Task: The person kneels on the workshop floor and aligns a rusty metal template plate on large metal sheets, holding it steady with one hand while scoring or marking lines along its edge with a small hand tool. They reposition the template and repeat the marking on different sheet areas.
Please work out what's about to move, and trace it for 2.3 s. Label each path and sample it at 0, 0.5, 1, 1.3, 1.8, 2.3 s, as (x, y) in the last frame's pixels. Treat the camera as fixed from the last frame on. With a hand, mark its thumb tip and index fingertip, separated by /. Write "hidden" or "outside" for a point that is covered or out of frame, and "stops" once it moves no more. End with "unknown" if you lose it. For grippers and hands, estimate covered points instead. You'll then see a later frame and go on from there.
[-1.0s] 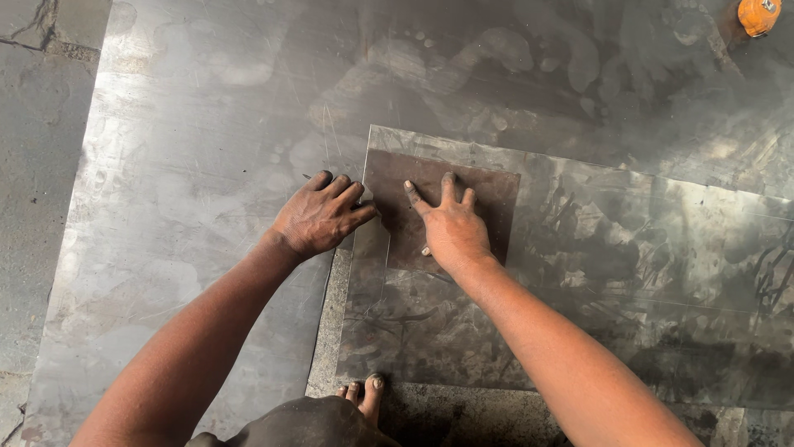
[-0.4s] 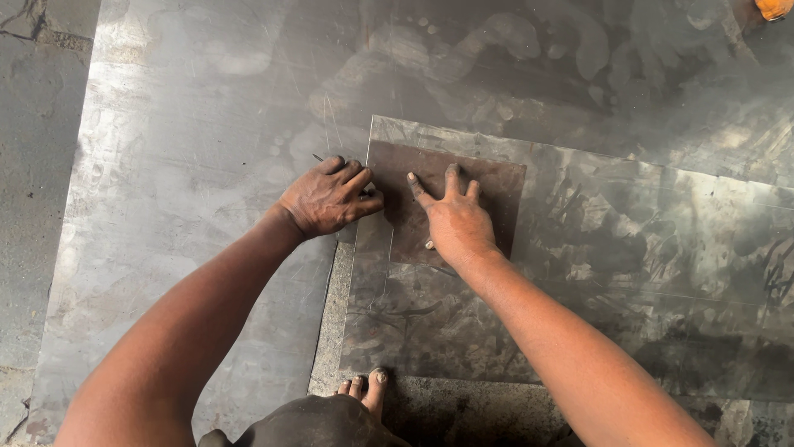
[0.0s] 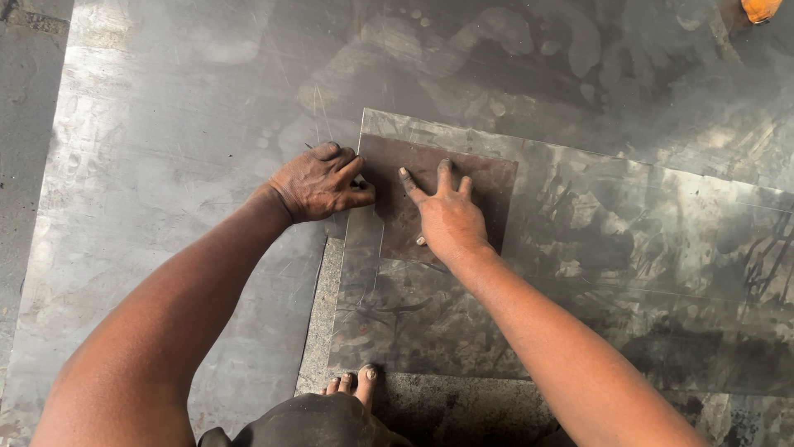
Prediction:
thin metal scribing tool: (339, 166) (340, 188) (348, 198) (348, 194) (346, 177) hidden
left hand: (350, 193)/(368, 195) (345, 207)/(366, 206) (358, 221)/(381, 219) (360, 217)/(381, 219) (348, 201)/(369, 206) (301, 268)/(318, 247)

